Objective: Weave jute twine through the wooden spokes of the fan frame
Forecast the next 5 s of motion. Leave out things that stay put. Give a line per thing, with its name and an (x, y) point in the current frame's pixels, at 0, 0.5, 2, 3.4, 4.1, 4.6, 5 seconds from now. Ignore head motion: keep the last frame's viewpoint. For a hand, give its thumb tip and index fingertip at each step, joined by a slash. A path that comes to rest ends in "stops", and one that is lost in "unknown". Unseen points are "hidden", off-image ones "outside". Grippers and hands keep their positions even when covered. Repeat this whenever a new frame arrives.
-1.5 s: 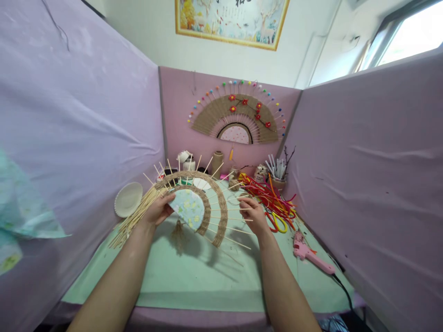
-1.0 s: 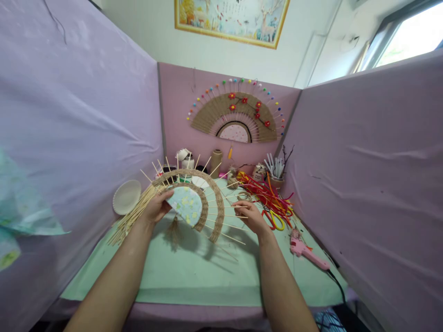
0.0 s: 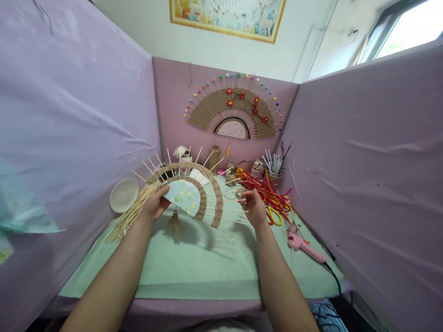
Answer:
semicircular fan frame with wooden spokes: (191, 191) (198, 186) (213, 179) (187, 178) stops
jute twine strand: (240, 196) (234, 195) hidden (226, 196) (241, 194) (238, 197) (224, 203)
left hand: (171, 187)/(174, 183) (176, 188)/(178, 182) (191, 191)/(190, 192) (193, 188)/(198, 179) stops
right hand: (253, 188)/(244, 195) (235, 197)/(233, 194) (232, 194)/(232, 192) (229, 198)/(224, 196) (247, 192)/(242, 193) (243, 194)/(238, 197) (226, 203)/(222, 208)

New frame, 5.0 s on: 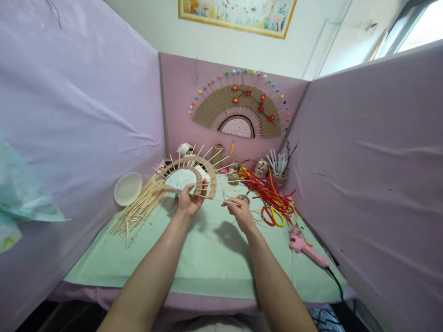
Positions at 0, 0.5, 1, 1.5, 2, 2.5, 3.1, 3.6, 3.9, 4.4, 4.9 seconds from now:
semicircular fan frame with wooden spokes: (189, 175) (197, 179) (190, 176) (193, 177) (196, 178) (201, 178) (202, 178) (208, 181) (209, 180) (201, 174) (202, 173)
jute twine strand: (226, 201) (223, 204) (234, 201) (244, 208) (223, 219) (225, 219) (233, 203) (230, 204) (229, 205) (226, 206) (219, 218)
left hand: (196, 185)/(202, 178) (209, 192)/(217, 185) (203, 194)/(212, 182) (208, 197)/(216, 187) (212, 195)/(220, 183) (212, 193)/(223, 188) (208, 200)/(220, 191) (201, 207)/(217, 189) (202, 207)/(218, 190) (205, 199)/(219, 186) (207, 200)/(220, 186)
right hand: (227, 201)/(223, 206) (221, 204)/(218, 210) (235, 197)/(235, 205) (249, 208)/(248, 213) (224, 223)/(220, 224) (225, 221)/(222, 225) (229, 202)/(233, 205) unknown

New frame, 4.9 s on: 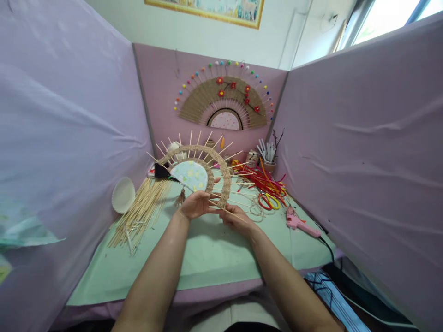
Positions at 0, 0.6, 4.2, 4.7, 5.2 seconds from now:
semicircular fan frame with wooden spokes: (200, 170) (202, 172) (221, 186) (224, 190) (224, 189)
jute twine strand: (222, 211) (227, 209) (248, 200) stops
left hand: (209, 196)/(219, 179) (216, 191)/(224, 180) (224, 208)/(238, 196) stops
right hand: (220, 210)/(221, 217) (224, 206)/(225, 213) (247, 194)/(248, 196) unknown

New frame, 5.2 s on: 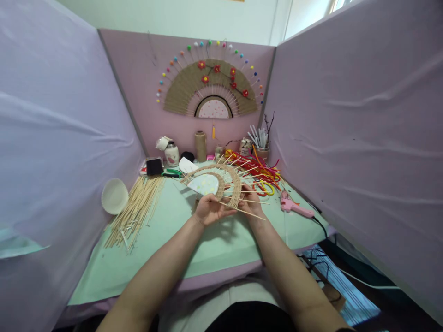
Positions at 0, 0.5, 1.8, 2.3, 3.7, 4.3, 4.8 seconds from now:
semicircular fan frame with wooden spokes: (214, 181) (209, 176) (216, 175) (222, 180) hidden (233, 183) (215, 187)
jute twine strand: (243, 189) (246, 189) (243, 193) (250, 195) (256, 195) (244, 193) (238, 203)
left hand: (218, 201)/(231, 188) (212, 198)/(227, 185) (211, 199)/(224, 192) (212, 206)/(227, 197) unknown
right hand: (239, 184)/(239, 185) (254, 183)/(255, 186) (244, 190)/(246, 189) (249, 191)/(252, 193) (256, 194)/(256, 196) (254, 189)/(253, 188) (237, 200)/(243, 208)

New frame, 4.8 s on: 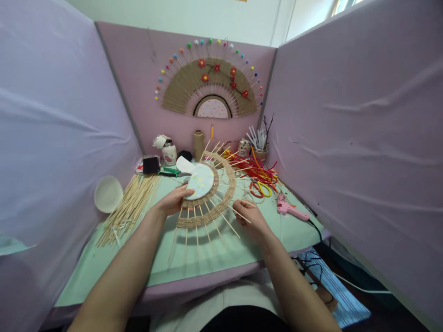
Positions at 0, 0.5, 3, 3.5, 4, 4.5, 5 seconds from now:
semicircular fan frame with wooden spokes: (211, 187) (197, 188) (223, 207) (228, 213) (216, 222) (207, 225) (204, 226)
jute twine strand: (234, 205) (231, 210) (257, 197) (243, 206) (245, 206) (243, 201) (254, 197)
left hand: (196, 191)/(200, 184) (185, 190)/(185, 187) (204, 206)/(211, 202) (210, 212)/(207, 222) (205, 199)/(207, 197) (201, 202)/(206, 196) (201, 204)/(205, 201)
right hand: (233, 201)/(238, 209) (233, 211)/(234, 209) (251, 196)/(253, 196) (240, 201)/(239, 199) (227, 205)/(229, 209) (242, 199)/(246, 204) (257, 197)/(258, 198)

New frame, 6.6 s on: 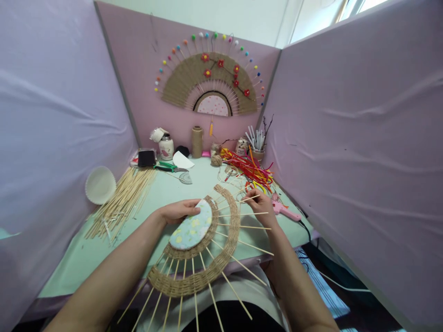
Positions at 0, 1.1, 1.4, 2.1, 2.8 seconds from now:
jute twine strand: (246, 196) (243, 176) (240, 178) (228, 176) (213, 174)
left hand: (201, 212)/(209, 208) (199, 210)/(208, 205) (198, 209)/(207, 204) (200, 210)/(207, 204) (211, 183)/(215, 189)
right hand: (242, 196)/(246, 199) (241, 174)/(244, 173) (241, 175)/(242, 176) unknown

